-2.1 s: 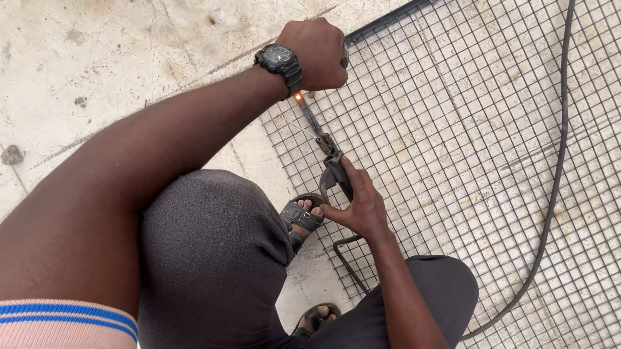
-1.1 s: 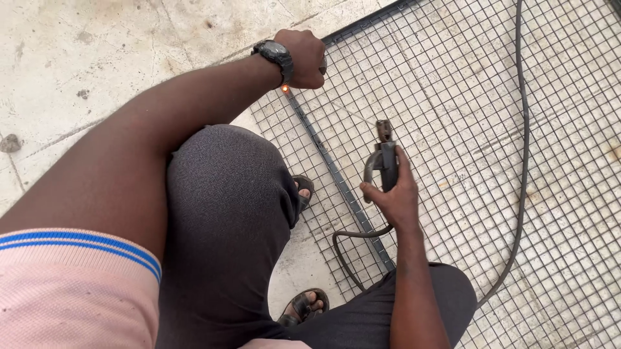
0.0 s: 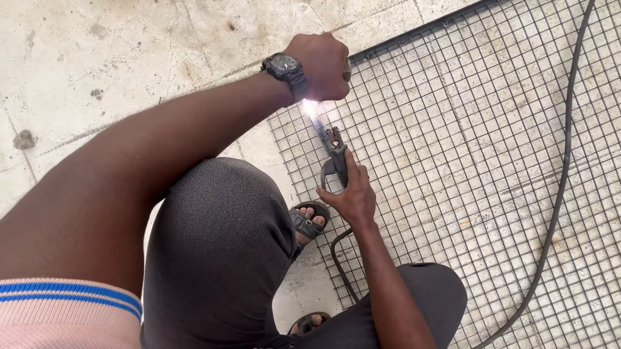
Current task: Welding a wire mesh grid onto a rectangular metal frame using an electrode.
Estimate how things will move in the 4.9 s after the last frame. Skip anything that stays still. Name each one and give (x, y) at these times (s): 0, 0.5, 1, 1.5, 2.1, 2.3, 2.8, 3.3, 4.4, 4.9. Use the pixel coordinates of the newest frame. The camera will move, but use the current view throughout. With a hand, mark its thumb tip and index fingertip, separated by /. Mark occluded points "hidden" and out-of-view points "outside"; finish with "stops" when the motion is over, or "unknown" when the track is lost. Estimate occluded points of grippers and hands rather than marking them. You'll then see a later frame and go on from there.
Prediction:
black welding electrode holder: (338, 161) (337, 161) (330, 167) (322, 169) (342, 174) (345, 178) (370, 177) (388, 88) hidden hidden
silver metal hand tool: (346, 72) (348, 71) (348, 69) (352, 68) (337, 78) (336, 77) (321, 63) outside (340, 177) (343, 174)
left hand: (334, 81)/(326, 76) (339, 82)/(332, 70) (340, 80)/(334, 67) (344, 79)/(338, 63) (344, 73)/(337, 60) (343, 71)/(336, 58) (328, 53)/(323, 44) outside (341, 171)/(342, 157) (335, 181)/(337, 164)
right hand: (320, 192)/(351, 150) (321, 194)/(349, 152) (320, 197)/(340, 156) (311, 204)/(334, 160) (327, 210)/(355, 164) (332, 213)/(358, 167) (347, 207)/(388, 164) (355, 92)/(403, 75) unknown

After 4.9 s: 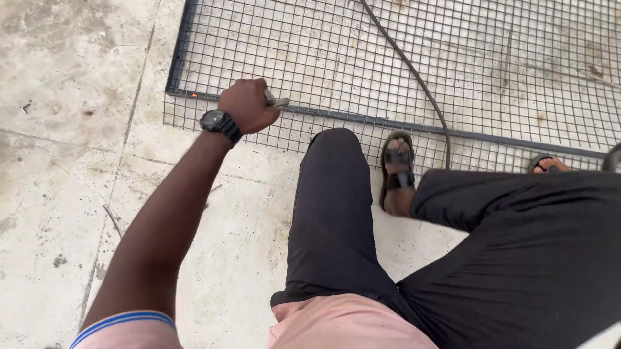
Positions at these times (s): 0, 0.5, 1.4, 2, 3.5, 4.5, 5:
black welding electrode holder: hidden (569, 105) (408, 112) (350, 140) (346, 139) (354, 141) (379, 144)
silver metal hand tool: (275, 101) (267, 95) (282, 83) (275, 78) (307, 65) (305, 67) (280, 83)
left hand: (276, 109)/(264, 100) (267, 99)/(255, 91) (279, 84)/(268, 79) (277, 84)/(266, 80) (301, 74)/(290, 70) (302, 75)/(290, 65) (283, 65)/(276, 62)

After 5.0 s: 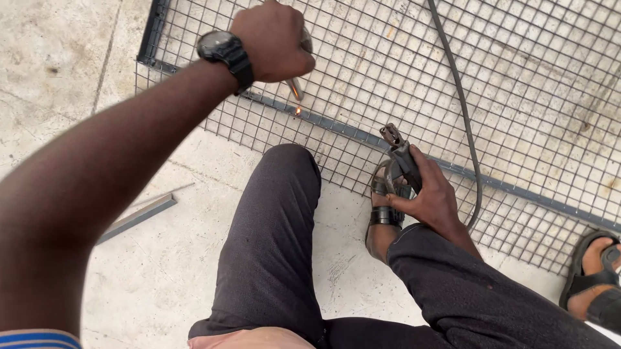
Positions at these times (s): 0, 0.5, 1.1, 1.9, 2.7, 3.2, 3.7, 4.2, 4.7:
black welding electrode holder: (403, 163) (414, 171) (390, 167) (386, 167) (394, 179) (459, 200) (437, 199) (423, 197) (421, 197)
silver metal hand tool: (296, 78) (358, 80) (365, 87) (359, 92) (359, 93) (354, 92) (417, 107) (412, 122) (456, 123)
left hand: (302, 57)/(296, 50) (351, 84)/(340, 74) (366, 86)/(355, 75) (367, 83)/(359, 68) (373, 82)/(363, 64) (356, 89)/(350, 77) (409, 118)/(397, 102) (430, 114)/(424, 102) (438, 124)/(429, 112)
right hand: (387, 200)/(414, 147) (392, 204)/(425, 154) (378, 199)/(400, 148) (375, 198)/(397, 147) (384, 214)/(407, 161) (427, 225)/(471, 185) (412, 225)/(451, 185) (398, 226)/(436, 184) (396, 228)/(433, 185)

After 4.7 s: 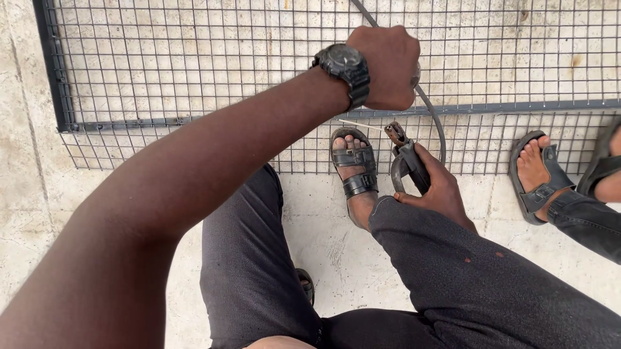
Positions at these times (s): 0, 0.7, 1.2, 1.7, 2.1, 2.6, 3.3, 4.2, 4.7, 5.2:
black welding electrode holder: (408, 161) (406, 157) (399, 155) (396, 155) (396, 157) (448, 181) (463, 180) (420, 168) (412, 154) (414, 154)
silver metal hand tool: (414, 78) (429, 71) (435, 71) (438, 68) (439, 66) (401, 89) (424, 80) (435, 88) (485, 67) (484, 68)
left hand: (396, 85)/(385, 74) (414, 84)/(398, 74) (418, 80)/(403, 71) (419, 77)/(405, 65) (420, 76)/(404, 68) (413, 81)/(397, 73) (417, 94)/(406, 77) (456, 76)/(445, 65) (464, 71)/(451, 67) (463, 73)/(453, 66)
right hand: (393, 199)/(417, 146) (390, 189)/(415, 139) (386, 188)/(410, 137) (384, 192)/(408, 137) (384, 192)/(408, 139) (418, 209)/(459, 165) (425, 198)/(480, 169) (417, 199)/(464, 165) (398, 188)/(444, 146) (386, 185)/(428, 140)

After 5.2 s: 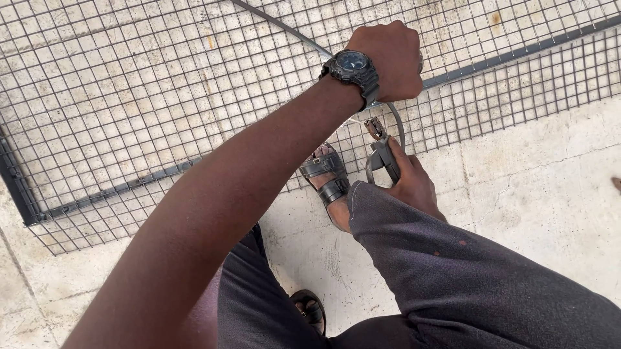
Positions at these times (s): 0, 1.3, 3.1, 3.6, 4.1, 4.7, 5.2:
black welding electrode holder: (384, 155) (390, 158) hidden outside (566, 34) (493, 93) (460, 124)
silver metal hand tool: (419, 66) (422, 63) (427, 98) (394, 68) (365, 42) (366, 59) (381, 69)
left hand: (402, 75)/(392, 70) (406, 71)/(394, 70) (456, 69)/(431, 58) unknown

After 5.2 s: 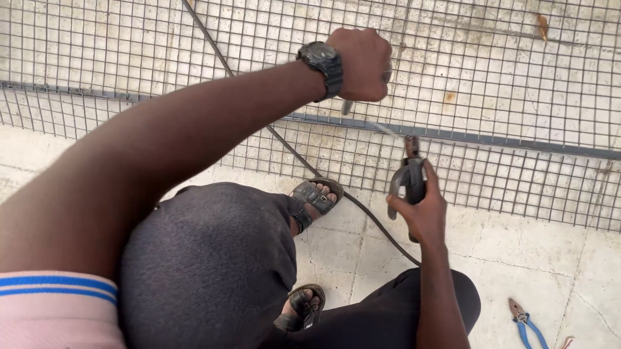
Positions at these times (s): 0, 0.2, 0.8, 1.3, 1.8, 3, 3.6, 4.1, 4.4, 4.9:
black welding electrode holder: (411, 177) (375, 173) (357, 168) (356, 166) (358, 166) (405, 175) (404, 175) (405, 177) (406, 178) (426, 174)
silver metal hand tool: (353, 99) (357, 104) (366, 100) (365, 101) (367, 101) (374, 99) stops
left hand: (374, 83)/(362, 74) (389, 88)/(377, 80) (401, 78)/(391, 75) (404, 75)/(393, 70) (402, 76)/(391, 73) (402, 81)/(389, 69) (405, 82)/(391, 67) (404, 81)/(390, 70) stops
right hand: (387, 199)/(426, 162) (355, 199)/(390, 158) (335, 194)/(368, 152) (335, 193)/(368, 151) (335, 193)/(368, 152) (377, 190)/(419, 163) (376, 190)/(417, 161) (380, 189)/(418, 165) (381, 190)/(419, 167) (403, 181)/(442, 161)

